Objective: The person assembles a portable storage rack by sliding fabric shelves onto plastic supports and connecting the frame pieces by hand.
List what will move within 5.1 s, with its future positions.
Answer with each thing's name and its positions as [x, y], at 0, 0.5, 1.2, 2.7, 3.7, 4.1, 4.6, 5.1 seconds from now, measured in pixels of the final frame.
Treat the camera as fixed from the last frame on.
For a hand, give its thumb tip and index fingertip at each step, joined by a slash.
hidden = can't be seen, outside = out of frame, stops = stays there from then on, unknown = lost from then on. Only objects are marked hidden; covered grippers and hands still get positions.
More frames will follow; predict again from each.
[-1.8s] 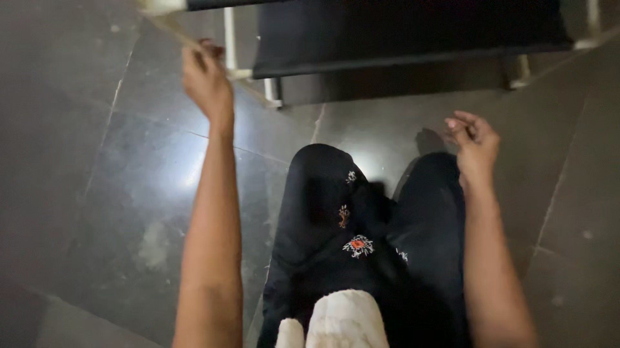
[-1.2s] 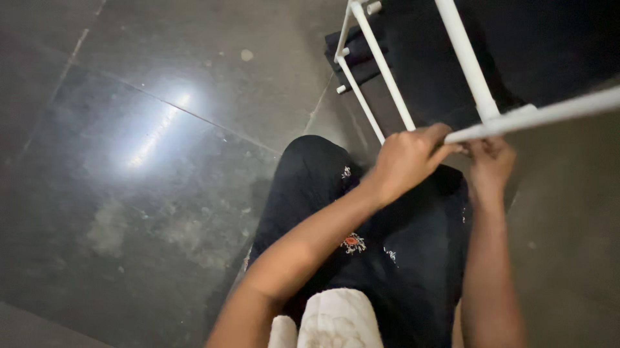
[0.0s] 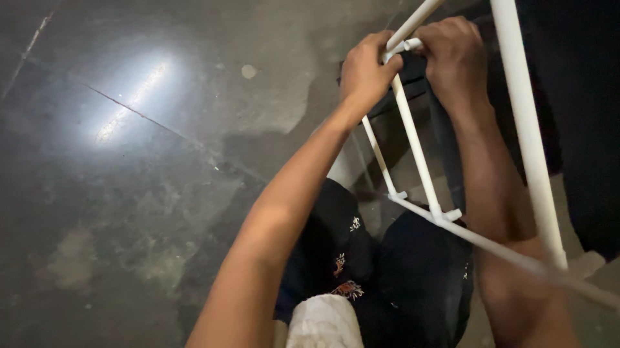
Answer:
white plastic rack with black fabric shelves: [504, 145] [509, 148] [511, 141] [506, 148] [505, 150] [512, 150] [517, 153] [489, 138]
left hand: [397, 60]/[393, 36] [401, 57]/[395, 35] [404, 45]/[399, 30] [409, 48]/[406, 38] [399, 74]/[395, 16] [402, 75]/[394, 19] [405, 74]/[398, 17] [397, 69]/[381, 27]
right hand: [426, 43]/[419, 43] [427, 40]/[424, 46] [425, 32]/[419, 36] [422, 44]/[421, 34] [416, 51]/[418, 44] [441, 53]/[437, 36] [443, 46]/[441, 42] [442, 77]/[440, 44]

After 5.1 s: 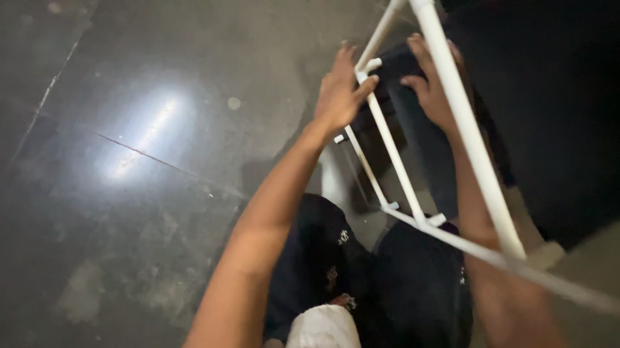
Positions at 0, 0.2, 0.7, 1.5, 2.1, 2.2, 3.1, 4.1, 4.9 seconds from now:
white plastic rack with black fabric shelves: [470, 135] [466, 120] [444, 107] [431, 79] [425, 75] [424, 75] [448, 67] [468, 97] [442, 97]
black fabric shelf with white rods: hidden hidden [428, 128] [428, 128] [428, 128] [428, 128] [436, 145] [450, 165] [455, 162]
left hand: [371, 80]/[349, 42] [356, 112]/[346, 102] [395, 199]/[401, 177] [366, 123]/[364, 119] [365, 111]/[367, 106] [367, 114]/[370, 106] [369, 68]/[373, 68] [372, 63]/[360, 25] [345, 60]/[347, 47]
right hand: [416, 81]/[408, 51] [467, 144]/[476, 124] [452, 204]/[456, 197] [427, 215]/[432, 207] [407, 180]/[406, 175] [402, 163]/[403, 156] [378, 163]/[377, 155] [407, 189]/[403, 178] [412, 184]/[408, 175]

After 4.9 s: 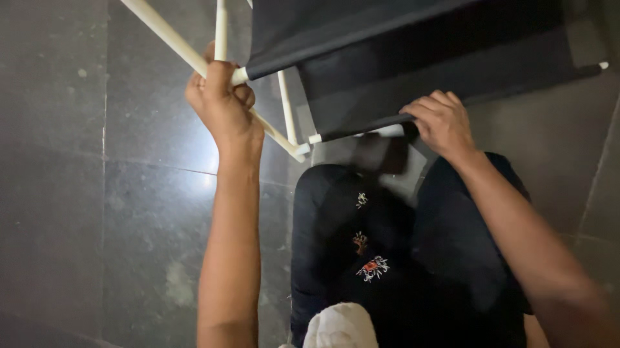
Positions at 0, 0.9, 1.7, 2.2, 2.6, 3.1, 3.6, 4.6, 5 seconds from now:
white plastic rack with black fabric shelves: [358, 24] [357, 28] [387, 44] [403, 41] [399, 30] [407, 7] outside outside outside
black fabric shelf with white rods: [436, 77] [437, 96] [446, 134] [452, 122] [450, 111] [444, 87] [436, 65] [442, 43] [435, 39]
left hand: [223, 59]/[227, 42] [225, 53]/[229, 66] [242, 45]/[251, 48] [278, 119]/[270, 97] [271, 103]/[261, 83] [262, 70]/[252, 46] [287, 132]/[280, 116] [288, 110]/[286, 97] [288, 102]/[282, 92]
right hand: [418, 118]/[405, 112] [425, 125]/[412, 123] [405, 142]/[406, 121] [415, 112]/[400, 112] [408, 99]/[393, 101] [399, 68]/[385, 67] [432, 41]/[424, 18] [321, 100]/[310, 93] [317, 105]/[313, 100]

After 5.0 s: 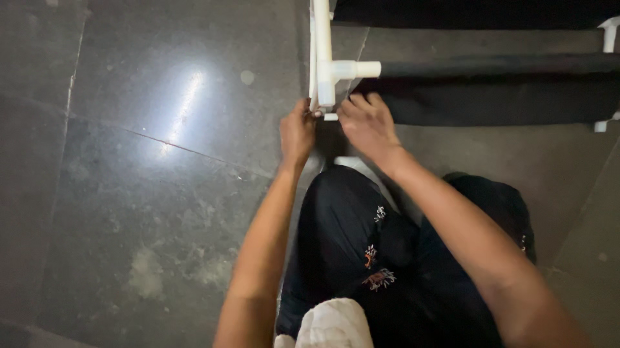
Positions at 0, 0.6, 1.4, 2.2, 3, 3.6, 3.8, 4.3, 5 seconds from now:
white plastic rack with black fabric shelves: [465, 17] [471, 16] [470, 10] [456, 12] [425, 11] [407, 12] [356, 23] [322, 30] [327, 37]
black fabric shelf with white rods: [484, 92] [493, 87] [497, 81] [499, 68] [505, 62] [498, 62] [478, 59] [439, 60] [441, 72]
right hand: [346, 121]/[343, 116] [350, 115]/[348, 111] [349, 113]/[348, 112] [356, 113]/[354, 111] [351, 106]/[352, 105] [349, 108]/[349, 102] [350, 106]/[347, 99] [352, 106]/[351, 107] [347, 109]/[345, 110]

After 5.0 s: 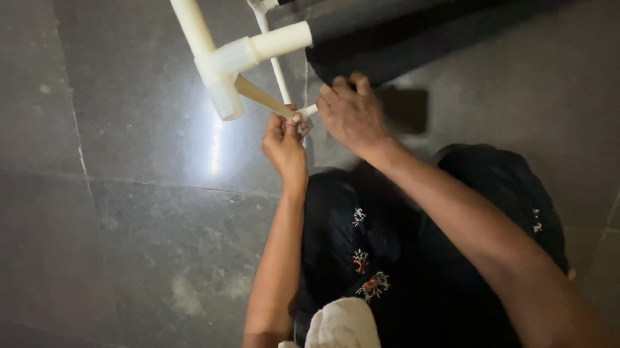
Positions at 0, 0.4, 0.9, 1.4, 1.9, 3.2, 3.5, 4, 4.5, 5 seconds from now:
white plastic rack with black fabric shelves: [281, 34] [292, 27] outside outside outside outside outside [344, 8] outside outside
black fabric shelf with white rods: [426, 29] [447, 32] [461, 37] [398, 80] [382, 89] [337, 116] [374, 99] [377, 91] [328, 106] [325, 109]
left hand: [297, 113]/[296, 107] [298, 115]/[299, 106] [286, 116]/[285, 110] [250, 136]/[241, 133] [523, 61]/[527, 14] [527, 76]/[520, 59] [529, 67]/[535, 57] [543, 59]/[542, 51] [527, 84]/[524, 61] [508, 92]/[516, 67]
right hand: [326, 107]/[324, 107] [323, 108]/[323, 107] [326, 136]/[312, 124] [513, 122]/[514, 115] [506, 97]/[517, 84] [601, 54]/[561, 40] outside/[609, 40] [605, 55]/[618, 50] [583, 72]/[598, 57] [536, 85]/[547, 68]

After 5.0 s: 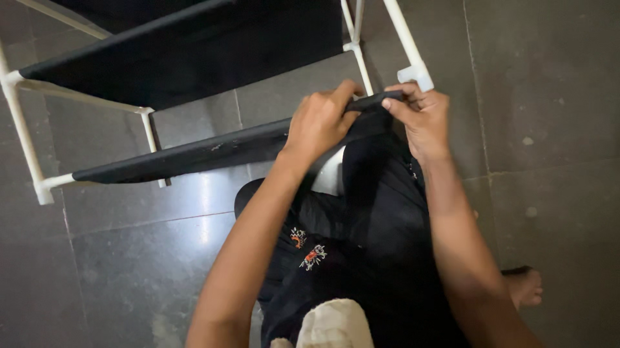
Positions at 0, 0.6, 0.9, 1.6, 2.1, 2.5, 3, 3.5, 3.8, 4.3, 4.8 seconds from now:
white plastic rack with black fabric shelves: [199, 58] [196, 58] [198, 53] [204, 47] [195, 48] [189, 48] [195, 51] [195, 54] [191, 52] [189, 49] [184, 49]
black fabric shelf with white rods: [242, 147] [230, 150] [231, 146] [233, 143] [222, 149] [210, 148] [208, 149] [208, 149] [206, 148] [200, 146] [195, 146]
left hand: [357, 113]/[354, 94] [354, 117]/[356, 97] [355, 124]/[349, 104] [269, 133]/[261, 119] [303, 137]/[284, 113] [369, 113]/[359, 107] [355, 117]/[350, 109] [356, 118]/[352, 107] [358, 119]/[355, 109] [354, 117]/[348, 110] [354, 117]/[347, 111]
right hand: [385, 104]/[389, 90] [387, 114]/[391, 100] [378, 118]/[382, 101] [363, 119]/[368, 106] [346, 114]/[349, 104] [345, 126]/[344, 120] [433, 98]/[425, 83] [387, 94]/[370, 94] [386, 91]/[368, 93] [387, 90]/[372, 106] [387, 90]/[370, 107]

